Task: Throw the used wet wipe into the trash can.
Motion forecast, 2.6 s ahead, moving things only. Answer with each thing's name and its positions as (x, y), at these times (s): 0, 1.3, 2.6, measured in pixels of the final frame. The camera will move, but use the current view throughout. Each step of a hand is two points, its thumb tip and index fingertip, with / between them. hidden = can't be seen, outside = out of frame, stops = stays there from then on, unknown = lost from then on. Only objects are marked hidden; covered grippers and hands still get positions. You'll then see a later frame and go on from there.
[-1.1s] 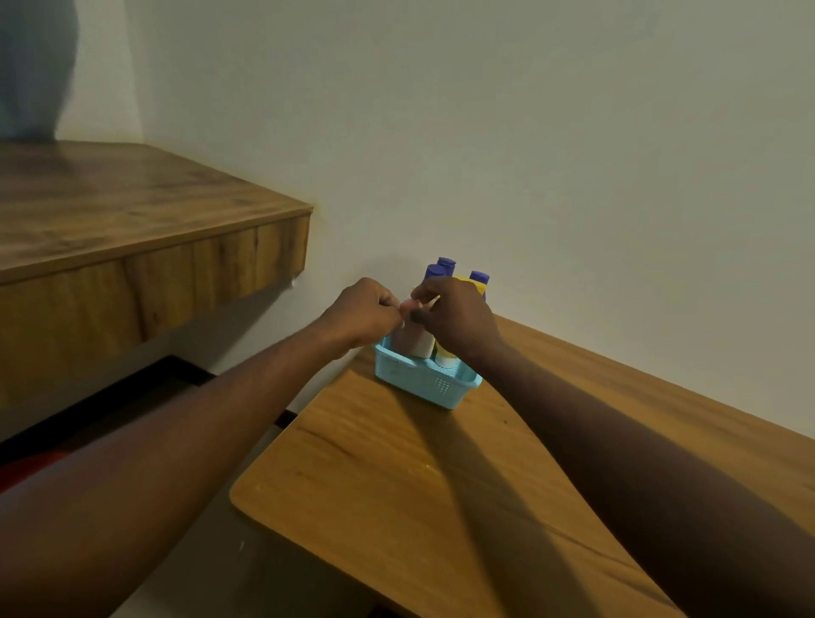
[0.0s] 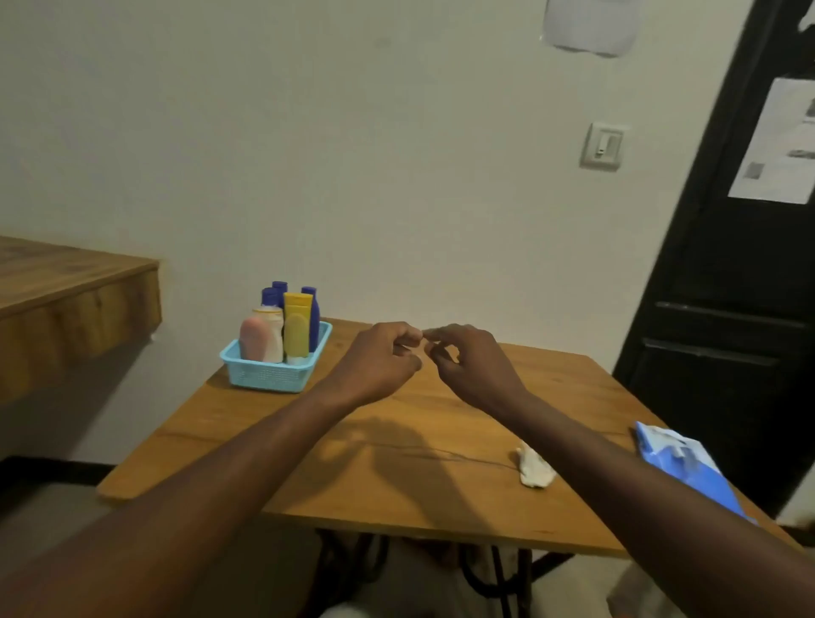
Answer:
crumpled white wet wipe: (535, 468) (712, 546) outside
left hand: (420, 355)/(421, 329) (698, 555)/(703, 535) outside
right hand: (429, 344)/(422, 333) (703, 557)/(703, 526) outside

